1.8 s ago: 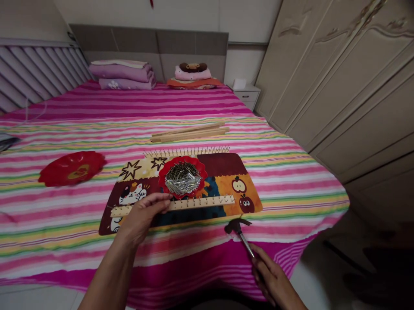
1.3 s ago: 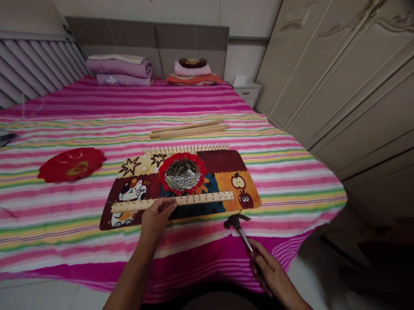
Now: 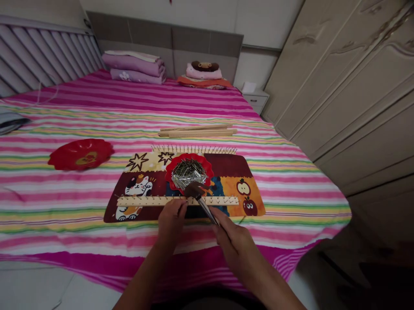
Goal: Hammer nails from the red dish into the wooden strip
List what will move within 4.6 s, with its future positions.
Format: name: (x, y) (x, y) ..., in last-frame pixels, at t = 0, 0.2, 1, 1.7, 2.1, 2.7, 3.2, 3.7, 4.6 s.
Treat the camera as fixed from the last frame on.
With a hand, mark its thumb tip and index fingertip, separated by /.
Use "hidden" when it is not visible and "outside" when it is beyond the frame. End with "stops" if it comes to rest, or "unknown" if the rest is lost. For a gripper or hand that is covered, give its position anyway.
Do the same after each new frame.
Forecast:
claw hammer: (204, 207) (205, 215) (243, 244) (243, 243) (244, 244) (244, 245) (244, 245) (227, 230) (233, 243)
small steel nail: hidden hidden hidden (180, 177) (167, 200) (175, 201) (179, 199) (181, 200) hidden
left hand: (185, 204)/(187, 204) (184, 205)/(187, 204) (181, 180)/(183, 181) (178, 179)/(177, 182) (165, 202)/(162, 206) (171, 201)/(169, 205) (179, 198)/(178, 200) (180, 203)/(181, 203) (174, 204)/(175, 201)
right hand: (214, 227)/(205, 207) (216, 231)/(206, 214) (252, 257)/(246, 247) (251, 256)/(245, 246) (252, 257)/(246, 247) (252, 258)/(246, 248) (252, 259)/(246, 248) (234, 245)/(227, 229) (243, 257)/(235, 243)

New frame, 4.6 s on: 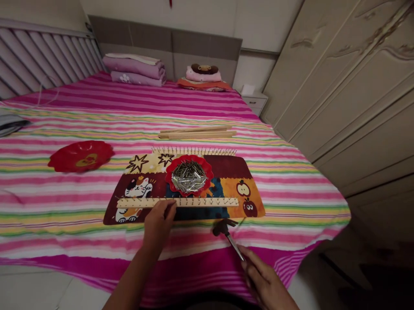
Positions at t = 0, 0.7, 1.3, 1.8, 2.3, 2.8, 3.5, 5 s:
claw hammer: (234, 245) (239, 246) (240, 247) (240, 247) (240, 247) (240, 247) (240, 246) (227, 267)
small steel nail: hidden hidden (162, 201) (163, 204) (167, 209) (171, 200) (172, 201) hidden
left hand: (174, 205)/(176, 203) (179, 183)/(180, 186) (160, 205)/(160, 207) (159, 208)/(161, 210) (164, 214)/(167, 212) (171, 201)/(169, 202) (172, 203)/(172, 202) unknown
right hand: (243, 258)/(235, 245) (248, 258)/(241, 247) (247, 259)/(242, 248) (248, 260)/(243, 249) (247, 259)/(242, 249) (247, 259)/(242, 249) (247, 259)/(242, 249) (239, 289)/(230, 268)

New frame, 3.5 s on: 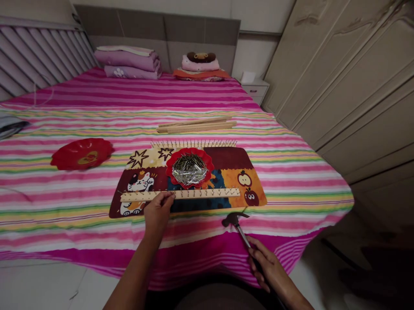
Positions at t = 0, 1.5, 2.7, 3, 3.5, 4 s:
claw hammer: (242, 234) (230, 254) (247, 240) stops
wooden strip with nails: (180, 194) hidden (210, 195) stops
small steel nail: hidden hidden hidden hidden (184, 174) (199, 193)
right hand: (249, 246)/(245, 237) (242, 273)/(232, 254) (254, 253)/(247, 241) stops

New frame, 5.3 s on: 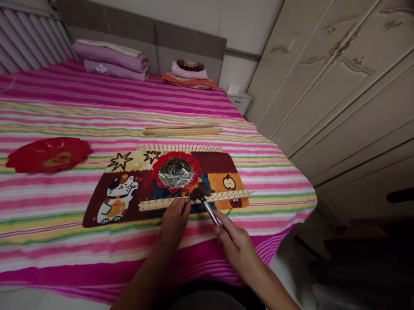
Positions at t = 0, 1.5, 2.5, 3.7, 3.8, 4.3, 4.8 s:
claw hammer: (210, 210) (229, 237) (230, 238) (229, 240) (225, 233) (200, 206) (218, 233)
left hand: (188, 203)/(190, 202) (175, 180)/(175, 183) (173, 205)/(174, 207) (181, 201)/(182, 202) stops
right hand: (219, 228)/(211, 211) (236, 247)/(230, 238) (237, 249)/(230, 240) (234, 252)/(228, 240) (233, 249)/(226, 234) (209, 224)/(201, 206) (228, 250)/(219, 234)

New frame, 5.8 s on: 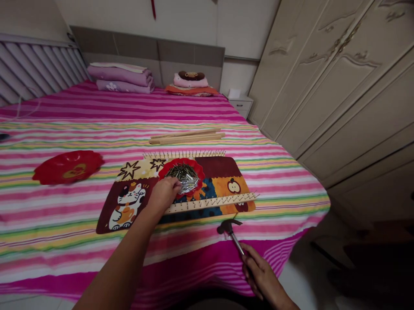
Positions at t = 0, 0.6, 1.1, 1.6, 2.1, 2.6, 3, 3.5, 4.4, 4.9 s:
claw hammer: (236, 241) (236, 243) (237, 243) (234, 246) (202, 212) (222, 240) (237, 243) stops
small steel nail: (180, 183) (175, 207) (181, 206) (181, 207) (182, 206) hidden hidden hidden hidden hidden
left hand: (178, 187)/(180, 188) (175, 207)/(173, 207) (181, 208)/(180, 208) (180, 209)/(181, 209) (181, 210)/(184, 210) (181, 211)/(182, 210) (176, 189)/(177, 190) (176, 185)/(177, 185) (173, 207)/(171, 207) (173, 208)/(171, 206)
right hand: (243, 253)/(238, 244) (243, 253)/(238, 245) (244, 254)/(238, 245) (240, 257)/(233, 246) (212, 232)/(203, 214) (234, 256)/(224, 239) (246, 254)/(239, 245) stops

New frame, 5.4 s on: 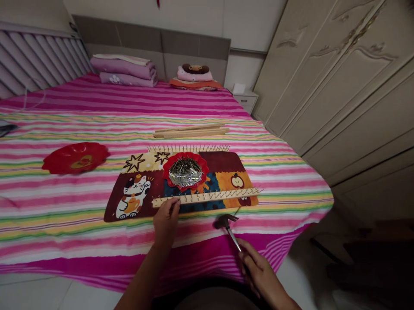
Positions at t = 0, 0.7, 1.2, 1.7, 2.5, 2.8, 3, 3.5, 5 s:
claw hammer: (233, 237) (199, 213) (236, 235) stops
small steel nail: hidden hidden hidden hidden (168, 173) (165, 176) (160, 192) (154, 204) (169, 201)
left hand: (178, 202)/(179, 200) (177, 204)/(180, 202) (175, 202)/(175, 198) (186, 181)/(187, 183) (172, 175)/(168, 170) (164, 178)/(163, 173) (160, 193)/(157, 188) (154, 205)/(152, 202) (168, 202)/(166, 200)
right hand: (240, 249)/(234, 238) (210, 227)/(201, 214) (242, 246)/(235, 235) (244, 243)/(237, 235) stops

